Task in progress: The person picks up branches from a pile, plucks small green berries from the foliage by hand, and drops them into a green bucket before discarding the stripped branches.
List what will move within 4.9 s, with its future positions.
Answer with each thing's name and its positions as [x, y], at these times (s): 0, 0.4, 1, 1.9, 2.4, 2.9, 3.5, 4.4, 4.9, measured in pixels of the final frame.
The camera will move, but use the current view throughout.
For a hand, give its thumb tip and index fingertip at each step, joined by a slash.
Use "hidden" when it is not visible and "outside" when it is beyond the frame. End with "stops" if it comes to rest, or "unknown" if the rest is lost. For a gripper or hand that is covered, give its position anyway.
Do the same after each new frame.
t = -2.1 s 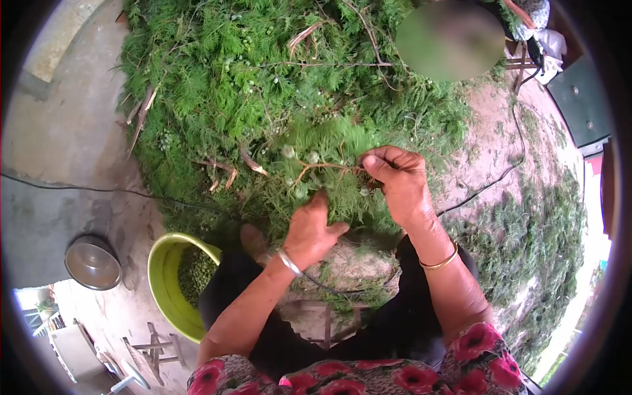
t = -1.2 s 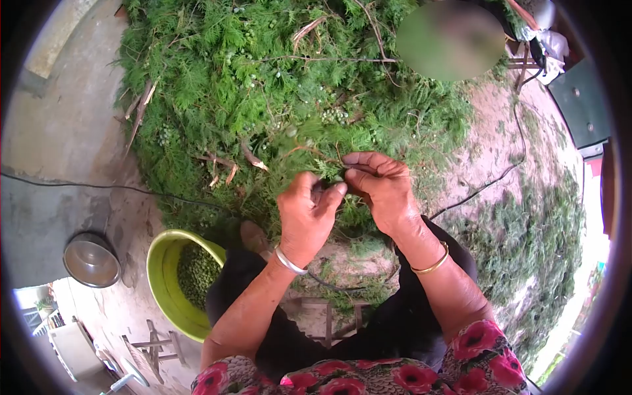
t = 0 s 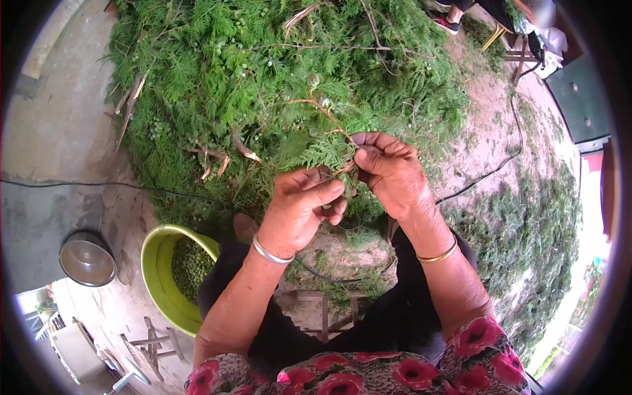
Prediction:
small green cypress sprig: [326, 133] [321, 140] [333, 142] [327, 152] [320, 158] [323, 163] [312, 182] [313, 155] [323, 153]
handful of green berries: hidden hidden hidden [244, 171] hidden hidden hidden [292, 183] [280, 183]
left hand: [335, 183]/[341, 178] [324, 194]/[327, 187] [291, 151]/[296, 150] [239, 139]/[258, 148] [283, 169]/[286, 164] [236, 145]/[237, 151] [288, 161]/[285, 154] [297, 162]/[301, 152] [319, 171]/[321, 163]
right hand: [361, 148]/[354, 137] [360, 147]/[354, 152] [367, 152]/[357, 151] [370, 161]/[360, 161] [358, 166]/[349, 167] [358, 171]/[350, 170] [342, 193]/[339, 189] [329, 184]/[335, 170] [337, 183]/[333, 177]

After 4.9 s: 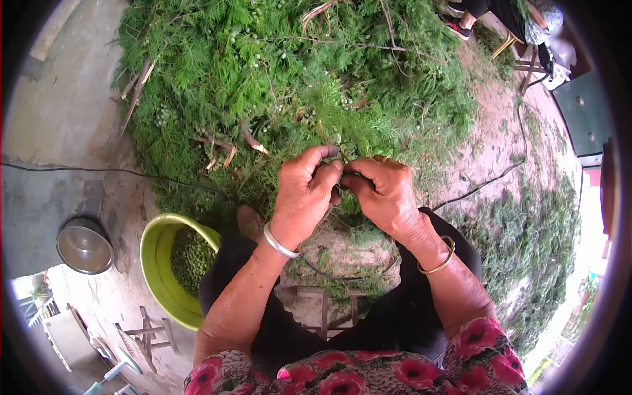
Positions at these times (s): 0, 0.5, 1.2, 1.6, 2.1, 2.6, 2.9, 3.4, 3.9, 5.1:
small green cypress sprig: [343, 148] [335, 151] [349, 137] [342, 141] [330, 162] [413, 136] [392, 203] [308, 330] [577, 260] hidden
handful of green berries: [299, 175] [287, 174] [254, 154] [243, 168] [230, 184] [219, 199] [190, 297] hidden hidden hidden
left hand: [338, 165]/[340, 158] [292, 139]/[298, 143] [243, 122]/[259, 128] [336, 179]/[334, 184] [338, 175]/[333, 169] [201, 170]/[221, 175] [165, 276]/[185, 277] [139, 317]/[143, 305] [167, 299]/[159, 295] [335, 218]/[324, 209]
right hand: [355, 179]/[351, 172] [351, 188]/[352, 185] [370, 171]/[372, 155] [370, 167]/[368, 164] [358, 183]/[358, 182] [434, 156]/[427, 163] [413, 209]/[407, 215] [352, 347]/[341, 334] [564, 289]/[567, 278] [437, 199]/[425, 201]

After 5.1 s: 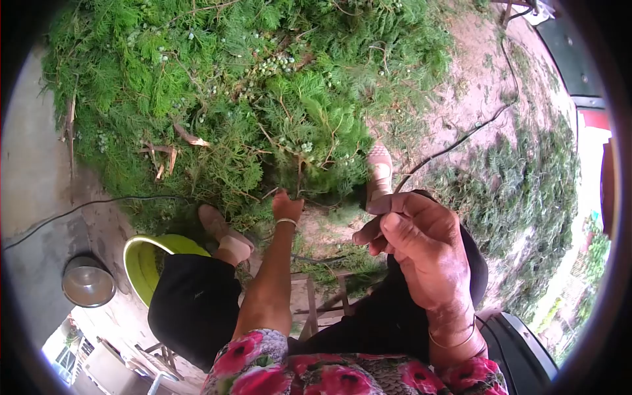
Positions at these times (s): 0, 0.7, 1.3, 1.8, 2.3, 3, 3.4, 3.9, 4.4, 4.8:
large forked cypress branch: [308, 133] [91, 217] outside [233, 353] outside outside outside outside outside outside
left hand: [299, 199]/[285, 191] [171, 305]/[193, 299] outside outside outside outside outside outside outside outside
right hand: [391, 211]/[376, 208] [341, 373]/[341, 364] outside [292, 368]/[306, 363] outside outside outside outside outside outside

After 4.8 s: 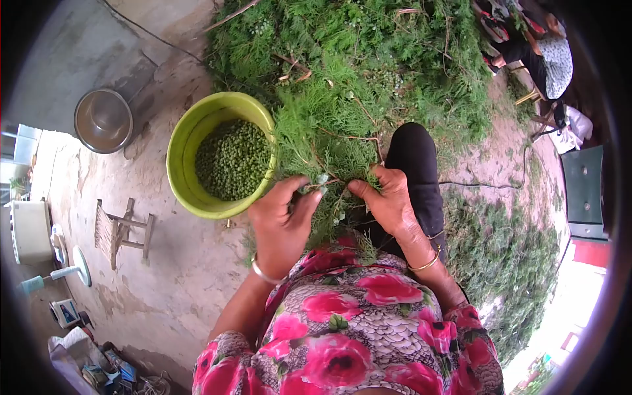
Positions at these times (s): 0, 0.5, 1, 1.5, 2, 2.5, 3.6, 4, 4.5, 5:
large forked cypress branch: [331, 153] [330, 152] [334, 160] [330, 156] [328, 157] [323, 167] stops
left hand: [315, 189]/[307, 182] [321, 184]/[306, 190] [278, 212]/[279, 195] [313, 205]/[331, 212] [321, 197]/[328, 213] [262, 203]/[261, 203] [295, 221]/[303, 201] [316, 234]/[314, 202] [250, 212]/[270, 208] [303, 179]/[315, 159]
right hand: [349, 185]/[365, 183] [345, 188]/[351, 179] [355, 181]/[364, 181] [350, 185]/[354, 166] [341, 212]/[344, 200] [353, 182]/[359, 155] [328, 222]/[345, 169] [337, 221]/[338, 211] [361, 186]/[368, 166] [355, 176]/[358, 165]

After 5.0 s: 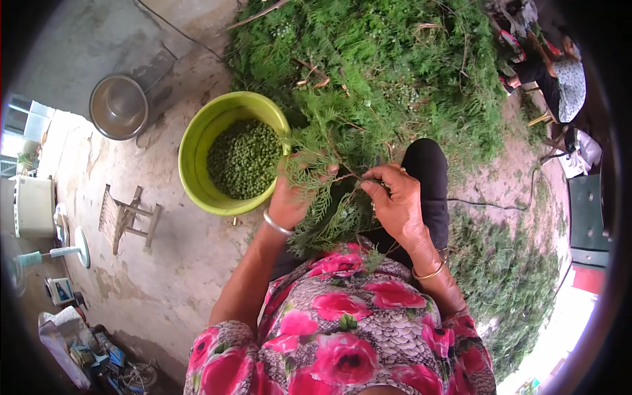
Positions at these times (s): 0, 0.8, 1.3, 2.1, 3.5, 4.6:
large forked cypress branch: [338, 173] [339, 188] [357, 159] [358, 158] [335, 156] [331, 159]
left hand: [314, 185]/[328, 166] [289, 212]/[292, 203] [348, 179]/[352, 176] [345, 207]/[351, 192] [322, 197]/[313, 178] [261, 168]/[282, 162]
right hand: [365, 187]/[369, 176] [376, 190]/[373, 189] [381, 182]/[382, 178] [385, 186]/[387, 163] [340, 176]/[346, 166] [343, 190]/[348, 175]

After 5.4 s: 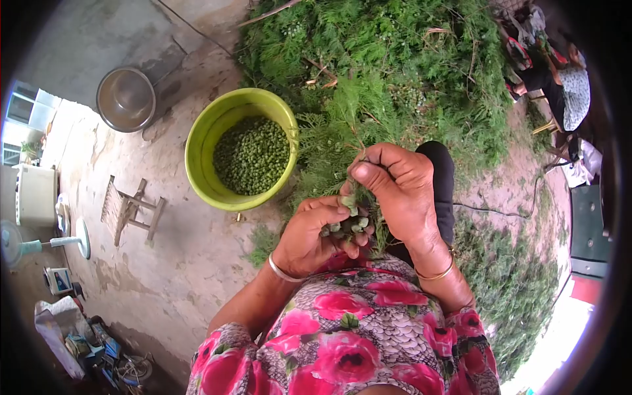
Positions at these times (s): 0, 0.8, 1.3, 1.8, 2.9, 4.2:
large forked cypress branch: [346, 153] [346, 153] [346, 153] [347, 166] [348, 176] [351, 172]
handful of green berries: [346, 219] [333, 235] hidden hidden hidden hidden
left hand: [344, 212]/[361, 209] [324, 208]/[344, 227] [225, 155]/[209, 135] [353, 207]/[350, 174] [317, 211]/[308, 208] [301, 176]/[303, 173]
right hand: [354, 169]/[358, 168] [400, 147]/[394, 155] [443, 159]/[444, 143] [364, 183]/[363, 176] [330, 250]/[339, 242] [331, 247]/[340, 235]

